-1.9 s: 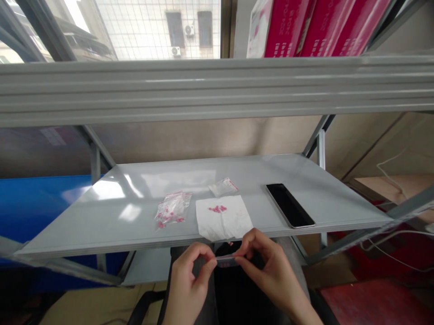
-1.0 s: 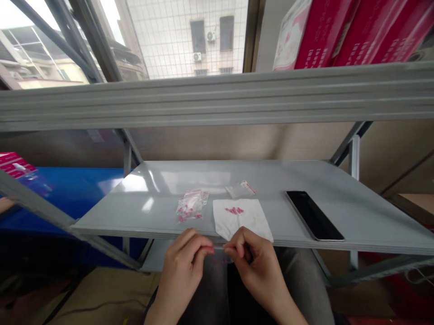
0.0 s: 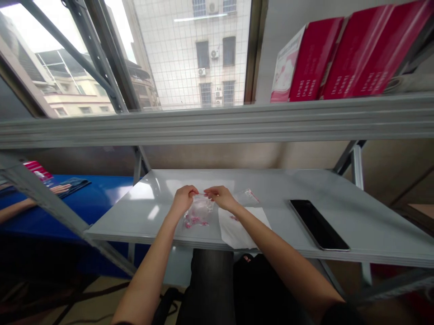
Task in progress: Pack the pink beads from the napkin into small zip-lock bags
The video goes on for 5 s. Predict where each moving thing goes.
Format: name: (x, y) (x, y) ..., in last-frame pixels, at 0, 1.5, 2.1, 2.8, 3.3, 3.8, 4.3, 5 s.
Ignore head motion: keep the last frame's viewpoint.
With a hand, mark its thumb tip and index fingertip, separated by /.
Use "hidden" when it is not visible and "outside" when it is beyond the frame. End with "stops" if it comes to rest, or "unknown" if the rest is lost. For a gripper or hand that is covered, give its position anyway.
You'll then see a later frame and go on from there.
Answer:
small clear zip-lock bag: (247, 197) (252, 195) (248, 255) (243, 263) (244, 274) (249, 273) (246, 268) (242, 266)
left hand: (200, 190)/(199, 186) (244, 184)/(242, 181) (223, 265)/(238, 263) (250, 279)/(245, 299) (240, 282)/(239, 299) (248, 292)/(249, 253) (246, 278)/(247, 252) (248, 272)/(247, 251)
right hand: (203, 191)/(204, 192) (260, 190)/(256, 188) (259, 258)/(254, 262) (236, 294)/(248, 296) (247, 284)/(252, 296) (251, 277)/(258, 287) (253, 269)/(256, 273) (251, 264)/(248, 273)

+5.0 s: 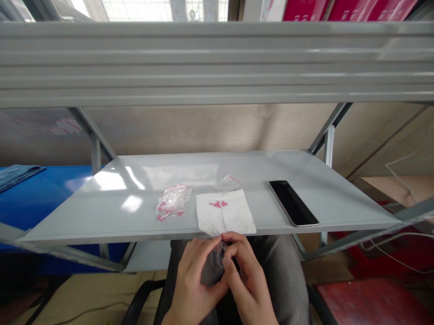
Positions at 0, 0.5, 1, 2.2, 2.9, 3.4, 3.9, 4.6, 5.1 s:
small clear zip-lock bag: (215, 262) (211, 258) (218, 246) (221, 251) (221, 252) (219, 253) stops
left hand: (224, 261)/(223, 241) (222, 264)/(221, 237) (227, 250)/(218, 226) (228, 254)/(224, 233) (228, 252)/(224, 234) (227, 251)/(223, 233) (226, 253)/(221, 235) (226, 248)/(221, 231) (224, 251)/(220, 233)
right hand: (227, 255)/(223, 264) (241, 218)/(237, 221) (229, 203)/(226, 205) (227, 203)/(224, 204) (225, 204)/(222, 205) (226, 235)/(222, 235) (229, 204)/(225, 205) (222, 236)/(218, 240) (225, 203)/(221, 204)

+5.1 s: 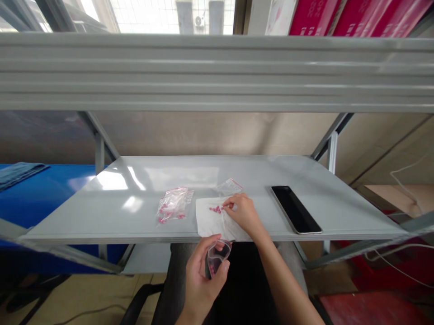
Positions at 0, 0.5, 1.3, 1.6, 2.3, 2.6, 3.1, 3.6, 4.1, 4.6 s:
small clear zip-lock bag: (217, 257) (218, 257) (224, 268) (224, 272) (227, 271) (226, 278) (224, 284) (199, 269) (161, 202) (176, 203)
left hand: (225, 257)/(221, 238) (226, 256)/(221, 237) (213, 260)/(211, 255) (210, 258)/(207, 265) (225, 270)/(232, 264) (223, 261)/(226, 278) (208, 257)/(213, 276) (186, 252)/(195, 258) (160, 180)/(163, 181) (192, 182)/(194, 175)
right hand: (227, 207)/(222, 208) (226, 235)/(223, 236) (240, 257)/(231, 259) (238, 260)/(236, 263) (242, 257)/(260, 271) (238, 261)/(251, 274) (236, 263)/(250, 280) (226, 267)/(232, 277) (175, 185)/(175, 186) (228, 178)/(228, 179)

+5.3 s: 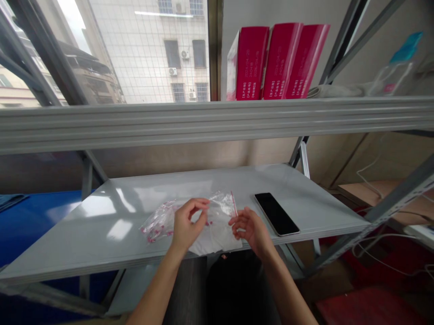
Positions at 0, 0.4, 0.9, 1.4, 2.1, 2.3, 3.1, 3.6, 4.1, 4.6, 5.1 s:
small clear zip-lock bag: (220, 209) (217, 258) (217, 265) (222, 271) (215, 275) (215, 279) (215, 289) (194, 254) (203, 251) stops
left hand: (204, 209)/(208, 211) (195, 263)/(205, 267) (193, 263)/(204, 269) (206, 271)/(209, 281) (210, 287)/(208, 309) (209, 284)/(204, 307) (221, 291)/(222, 264) (200, 255)/(194, 232) (211, 253)/(204, 232) stops
right hand: (245, 205)/(233, 215) (227, 257)/(224, 261) (229, 263)/(231, 272) (221, 276)/(226, 282) (213, 287)/(220, 304) (220, 281)/(229, 298) (219, 273)/(232, 288) (218, 223)/(214, 224) (210, 227)/(207, 228) (215, 220)/(212, 221) (213, 224)/(211, 226)

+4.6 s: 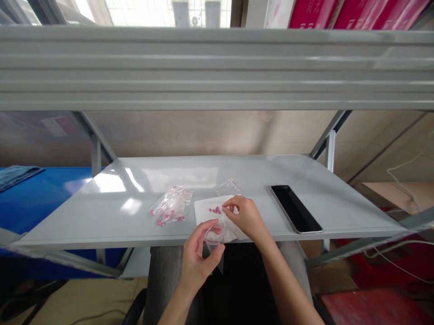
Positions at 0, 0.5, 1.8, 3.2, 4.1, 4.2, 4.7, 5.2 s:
small clear zip-lock bag: (215, 242) (214, 241) (215, 242) (215, 243) (216, 244) (215, 245) (225, 252) (226, 252)
left hand: (222, 242)/(216, 222) (221, 243)/(216, 224) (222, 243)/(218, 224) (223, 243)/(219, 224) (223, 242)/(219, 224) (223, 241)/(219, 224) (218, 240)/(218, 236) (214, 242)/(211, 247)
right hand: (227, 209)/(223, 210) (223, 212)/(221, 214) (222, 209)/(220, 211) (224, 207)/(220, 208) (218, 231)/(216, 230) (219, 239)/(215, 234) (239, 245)/(233, 248) (240, 242)/(234, 231)

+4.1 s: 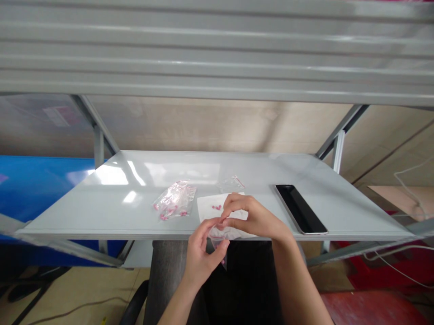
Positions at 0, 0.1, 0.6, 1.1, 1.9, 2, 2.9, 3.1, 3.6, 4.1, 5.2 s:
small clear zip-lock bag: (219, 241) (219, 242) (228, 250) (230, 250) (232, 259) (230, 260) (157, 211) (167, 193) (173, 200) stops
small clear zip-lock bag: (232, 184) (232, 184) (232, 184) (232, 184) (232, 184) (232, 184) (232, 184) (232, 184) (232, 184) (230, 186) (228, 262)
left hand: (226, 239)/(222, 221) (226, 238)/(222, 221) (221, 237)/(220, 233) (217, 239)/(213, 244) (222, 254)/(229, 263) (214, 251)/(223, 264) (147, 199)/(156, 199) (166, 177)/(167, 176) (182, 178)/(184, 172) (229, 183)/(229, 176) (201, 248)/(197, 237)
right hand: (221, 228)/(219, 227) (222, 236)/(218, 230) (242, 243)/(237, 246) (244, 240)/(237, 229) (240, 255)/(240, 264) (240, 255)/(239, 266) (174, 201)/(177, 200) (173, 175)/(175, 175) (222, 176)/(223, 173) (229, 176)/(232, 175) (242, 272)/(242, 268)

